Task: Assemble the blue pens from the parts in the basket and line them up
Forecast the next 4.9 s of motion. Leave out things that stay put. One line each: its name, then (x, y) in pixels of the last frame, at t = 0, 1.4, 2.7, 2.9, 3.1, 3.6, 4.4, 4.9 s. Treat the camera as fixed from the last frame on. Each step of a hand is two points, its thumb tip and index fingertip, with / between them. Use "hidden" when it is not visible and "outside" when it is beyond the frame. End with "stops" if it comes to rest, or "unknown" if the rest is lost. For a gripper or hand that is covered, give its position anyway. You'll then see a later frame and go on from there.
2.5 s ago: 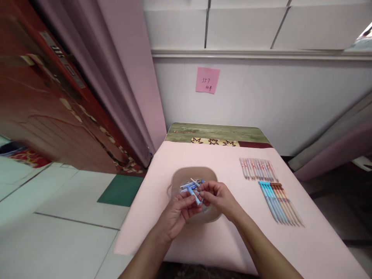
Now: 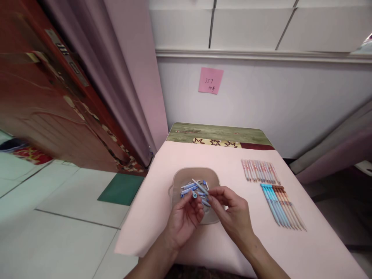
blue pen upper barrel: (195, 195) (198, 199) (188, 186) (188, 187) (189, 190) (184, 188) (182, 186) (189, 196)
left hand: (194, 193)/(197, 196) (198, 202)/(203, 201) (193, 192)/(189, 181) (192, 190)/(186, 178) (189, 190)/(189, 183) (182, 188)/(184, 186) (186, 193)/(185, 187) (187, 199)/(187, 191)
right hand: (210, 198)/(209, 196) (202, 189)/(200, 194) (202, 190)/(200, 189) (202, 189)/(199, 191) (201, 192)/(200, 191) (196, 205)/(195, 204) (206, 192)/(203, 193) (194, 196)/(191, 194)

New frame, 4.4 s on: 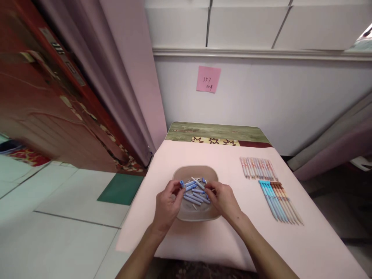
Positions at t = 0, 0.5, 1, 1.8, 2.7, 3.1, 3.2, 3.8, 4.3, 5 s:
blue pen upper barrel: (182, 184) (189, 194) hidden hidden (178, 190) (172, 189) (178, 191) (195, 196) (204, 199) (174, 188)
left hand: (186, 191)/(185, 185) (187, 197)/(186, 189) (181, 193)/(181, 189) (178, 193)/(179, 190) (179, 191)/(176, 183) (172, 190)/(173, 183) (176, 191)/(177, 185) (191, 197)/(192, 192) (200, 201)/(199, 194) (171, 189)/(172, 186)
right hand: (206, 190)/(203, 190) (193, 194)/(191, 192) (195, 193)/(192, 191) (186, 200)/(186, 200) (193, 195)/(193, 196) (194, 201)/(192, 205) (193, 202)/(191, 206) (210, 196)/(208, 192) (215, 206)/(209, 201) (201, 200)/(198, 201)

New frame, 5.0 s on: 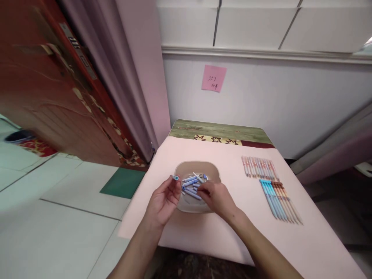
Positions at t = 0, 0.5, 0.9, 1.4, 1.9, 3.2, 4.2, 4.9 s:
blue pen upper barrel: (176, 178) (170, 179) (187, 183) (203, 185) (212, 192) (187, 173) (191, 168) (193, 168)
left hand: (173, 179)/(174, 176) (166, 181)/(167, 177) (183, 183)/(184, 181) (201, 186)/(201, 183) (211, 190)/(211, 189) (185, 173)/(186, 172) (199, 171)/(197, 171) (200, 170)/(198, 169)
right hand: (200, 192)/(198, 192) (188, 197)/(187, 198) (207, 181)/(208, 183) (213, 190)/(210, 189) (215, 194)/(217, 193) (209, 183)/(207, 181) (213, 185)/(212, 182) (211, 186)/(210, 188)

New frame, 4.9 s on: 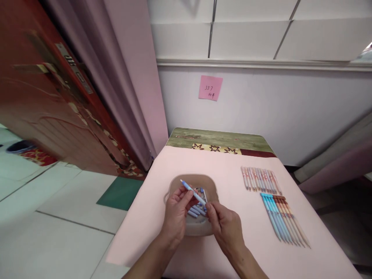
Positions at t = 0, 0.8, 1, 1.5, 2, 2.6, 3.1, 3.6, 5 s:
blue pen upper barrel: (188, 187) (191, 189) (194, 190) (196, 188) (222, 180) (225, 185) (224, 186) (222, 187) (203, 192)
pale blue pen lower barrel: (203, 202) (210, 210) (208, 208) (209, 207) (229, 200) (234, 210) (234, 212) (232, 213) (210, 214)
left hand: (194, 191)/(192, 188) (199, 195)/(199, 195) (202, 196)/(203, 197) (205, 195)/(205, 196) (181, 183)/(179, 183) (179, 195)/(184, 197) (183, 203)/(189, 206) (186, 199)/(193, 197) (210, 213)/(208, 208)
right hand: (206, 208)/(206, 209) (208, 212)/(208, 210) (210, 209)/(205, 219) (208, 210)/(207, 212) (230, 202)/(226, 204) (233, 204)/(229, 204) (233, 206)/(229, 204) (230, 207)/(224, 202) (211, 212)/(206, 208)

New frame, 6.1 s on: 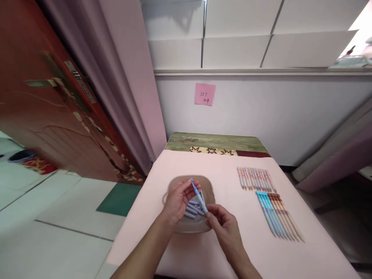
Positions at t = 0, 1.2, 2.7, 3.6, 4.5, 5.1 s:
blue pen upper barrel: (195, 188) (261, 198) (257, 200) stops
pale blue pen lower barrel: (205, 208) (267, 217) (265, 222) stops
left hand: (193, 182)/(193, 181) (158, 204)/(149, 195) (156, 216)/(149, 208) (153, 218)/(148, 209) (180, 199)/(186, 202) (180, 201)/(179, 201)
right hand: (207, 213)/(204, 209) (270, 219)/(269, 218) (228, 206)/(229, 206) (191, 196)/(190, 197) (213, 204)/(212, 200) (217, 210)/(216, 207)

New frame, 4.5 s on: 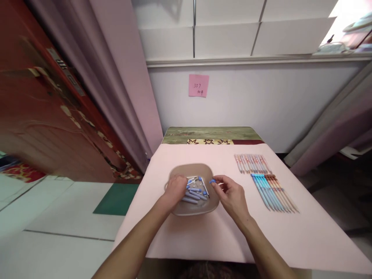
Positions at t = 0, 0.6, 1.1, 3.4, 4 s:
blue pen upper barrel: hidden (179, 181) (179, 176) (170, 218) (171, 180)
small blue pen clicker: (213, 181) (217, 187) (201, 182) hidden (200, 176)
left hand: (181, 185)/(187, 188) (181, 184)/(181, 185) (182, 179)/(180, 177) (173, 218)/(172, 215) (177, 183)/(175, 178)
right hand: (214, 183)/(213, 181) (218, 189)/(217, 187) (206, 191)/(205, 185) unknown

